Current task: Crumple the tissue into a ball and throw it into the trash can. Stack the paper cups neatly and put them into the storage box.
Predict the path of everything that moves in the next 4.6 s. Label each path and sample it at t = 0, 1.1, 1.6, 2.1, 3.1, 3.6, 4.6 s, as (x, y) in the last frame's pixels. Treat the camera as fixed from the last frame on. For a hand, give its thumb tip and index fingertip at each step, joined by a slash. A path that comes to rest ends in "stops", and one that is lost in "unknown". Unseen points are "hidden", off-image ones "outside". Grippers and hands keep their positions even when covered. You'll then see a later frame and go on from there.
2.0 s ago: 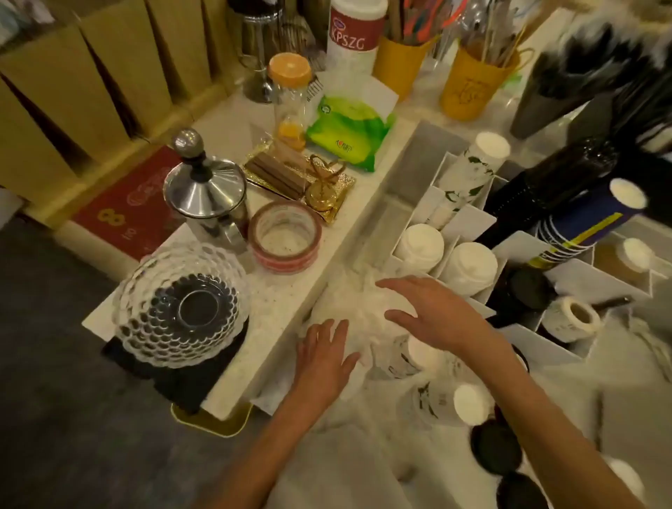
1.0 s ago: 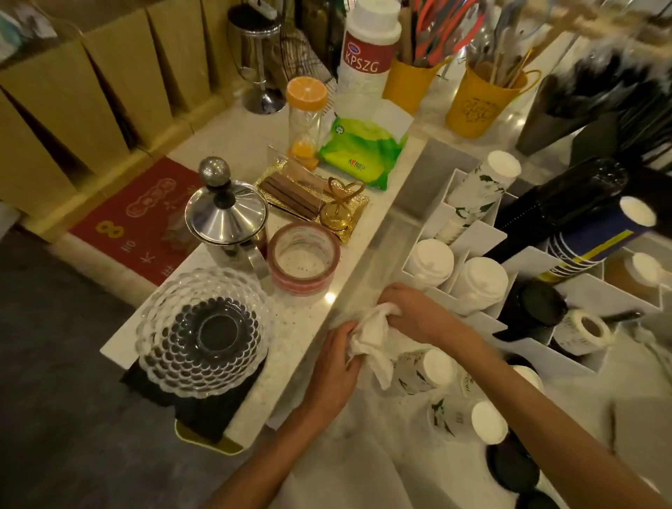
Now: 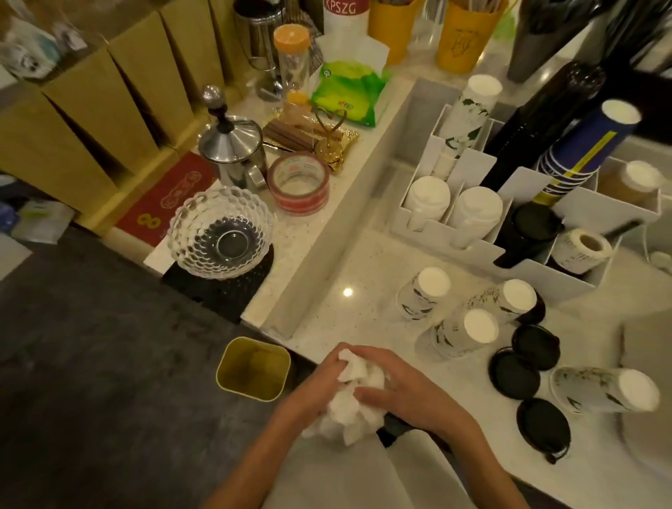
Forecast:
white tissue: (352, 401) (165, 447) (164, 402) (233, 377) (242, 369) (242, 369) hidden
left hand: (347, 358)/(357, 346) (147, 437)/(155, 415) (160, 403)/(163, 400) (226, 381)/(229, 376) (215, 379)/(219, 372) (150, 397)/(163, 388) (365, 376)/(376, 367)
right hand: (352, 387)/(347, 345) (164, 451)/(185, 413) (176, 409)/(181, 395) (243, 379)/(245, 373) (244, 370)/(245, 361) (198, 388)/(205, 391) (458, 452)/(453, 442)

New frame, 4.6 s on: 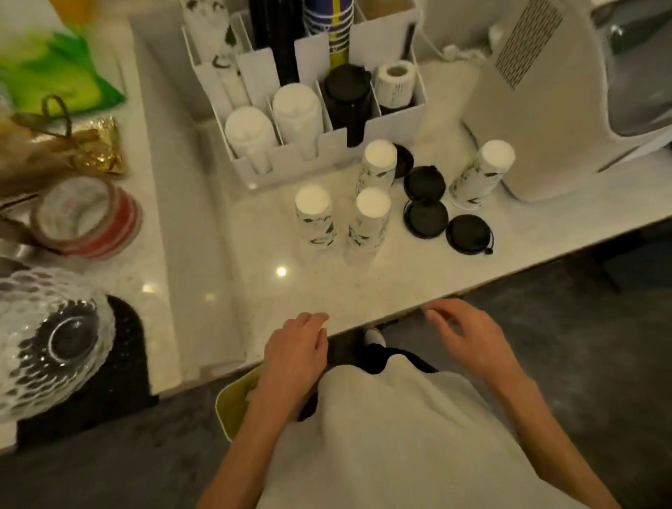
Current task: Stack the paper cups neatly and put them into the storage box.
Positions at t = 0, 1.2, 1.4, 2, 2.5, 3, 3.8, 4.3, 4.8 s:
white paper cup with green leaf print: (315, 215) (310, 232) (307, 244) (316, 252) (318, 260) (314, 268) hidden hidden hidden
white paper cup with green leaf print: (369, 220) (369, 220) (369, 220) (369, 229) (337, 215) (322, 254) (327, 252) (327, 252) hidden
white paper cup with jasmine flower print: (377, 168) (377, 168) (377, 168) (377, 168) (377, 168) (377, 168) (368, 176) (340, 138) (317, 238)
left hand: (324, 328)/(327, 313) (312, 244)/(299, 231) (321, 262)/(297, 242) (325, 266)/(292, 243) (330, 266)/(301, 241) (329, 266)/(298, 242) (334, 262)/(299, 231) stops
right hand: (430, 313)/(423, 309) (305, 227)/(292, 193) (307, 240)/(286, 209) (363, 234)/(355, 194) (340, 204)/(327, 149) (327, 247)/(290, 228) (366, 178)/(367, 136) (348, 125)/(359, 84) (325, 242)/(290, 209)

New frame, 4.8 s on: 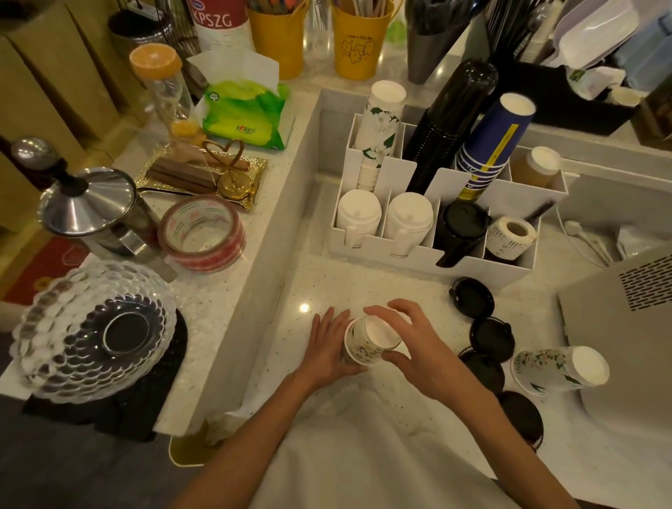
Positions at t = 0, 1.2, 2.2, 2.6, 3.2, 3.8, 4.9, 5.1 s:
white paper cup with jasmine flower print: (372, 337) (430, 351) hidden hidden hidden hidden hidden hidden
white paper cup with jasmine flower print: (559, 369) (559, 366) (434, 349) (434, 349) (434, 346) (415, 329) outside outside
left hand: (370, 366)/(355, 314) (427, 379)/(417, 325) (426, 381)/(412, 325) (425, 380)/(413, 324) (423, 378)/(412, 324) (409, 357)/(394, 312) (339, 201)/(344, 200) (340, 204)/(342, 200)
right hand: (381, 353)/(367, 308) (553, 358)/(596, 343) (445, 363)/(437, 325) (444, 364)/(435, 325) (430, 360)/(459, 303) (385, 352)/(418, 318) (420, 51)/(464, 9) (381, 41)/(416, 4)

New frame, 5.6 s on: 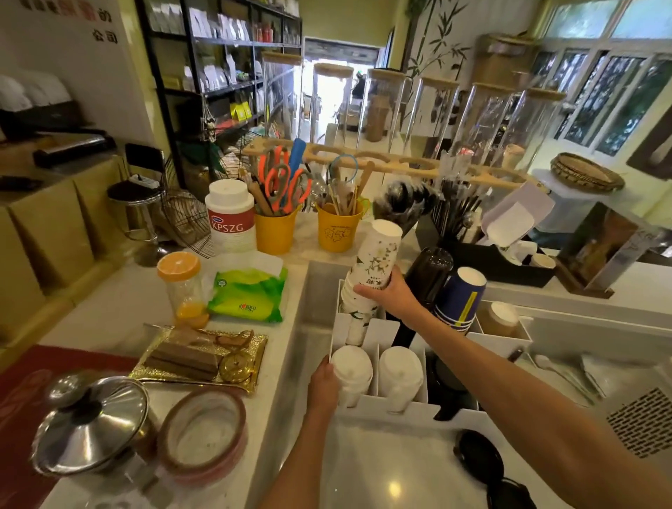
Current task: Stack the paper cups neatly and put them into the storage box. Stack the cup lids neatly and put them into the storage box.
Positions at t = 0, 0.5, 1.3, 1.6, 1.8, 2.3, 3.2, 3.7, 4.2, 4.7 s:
white paper cup with jasmine flower print: (376, 257) (370, 266) (378, 272) stops
black cup lid: (479, 455) (479, 455) (479, 455) (479, 455) (479, 455) (474, 451) outside outside outside hidden
left hand: (329, 365)/(332, 358) (328, 366)/(329, 358) (340, 421)/(332, 402) outside/(415, 498) outside outside outside outside (433, 502)/outside (433, 497)/outside
right hand: (354, 290)/(378, 264) (355, 276)/(379, 251) (478, 348)/(462, 362) outside outside (472, 476)/(479, 445) outside outside outside/(482, 503) (448, 504)/(484, 503)

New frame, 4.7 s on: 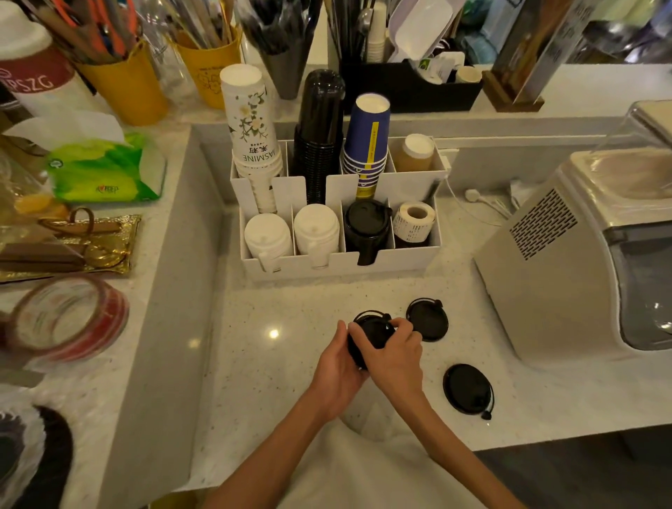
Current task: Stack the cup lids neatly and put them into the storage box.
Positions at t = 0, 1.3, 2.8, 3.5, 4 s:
black cup lid: (426, 319) (423, 312) (347, 336) (360, 348) hidden
black cup lid: (371, 337) (343, 344) hidden hidden hidden
black cup lid: (467, 388) (467, 388) (467, 388) (440, 379) (353, 343)
left hand: (341, 324)/(373, 328) (337, 331)/(341, 330) (345, 330)/(354, 324) (355, 337)/(364, 331) (329, 314)/(357, 322)
right hand: (351, 326)/(390, 319) (406, 326)/(434, 297) (333, 356)/(352, 310) (433, 400)/(443, 355) (370, 360)/(342, 314)

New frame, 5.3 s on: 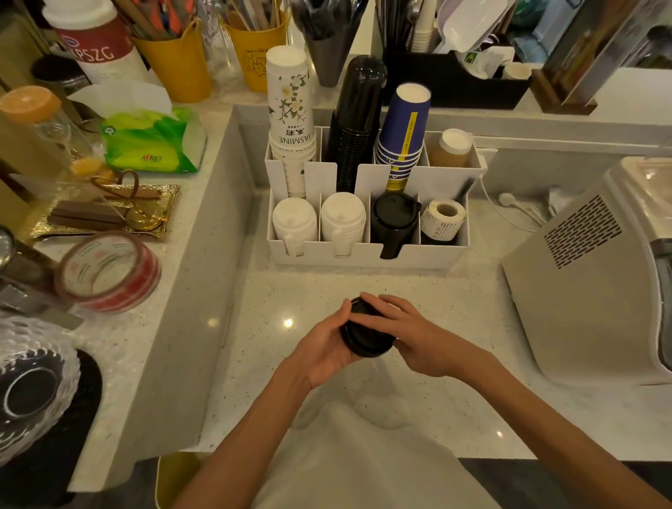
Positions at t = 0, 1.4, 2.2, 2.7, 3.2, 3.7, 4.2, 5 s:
black cup lid: (368, 327) (396, 192) (395, 198) stops
left hand: (354, 300)/(371, 305) (274, 209)/(273, 205) (267, 211)/(268, 206) (266, 211)/(268, 210) (267, 211)/(270, 211) (267, 211)/(269, 210) (267, 212)/(271, 216) (269, 213)/(270, 209)
right hand: (401, 342)/(351, 312) (376, 207)/(420, 181) (375, 197)/(423, 200) (368, 197)/(411, 191) (379, 209)/(419, 173) (390, 223)/(398, 179) (388, 225)/(401, 179) (407, 215)/(410, 207)

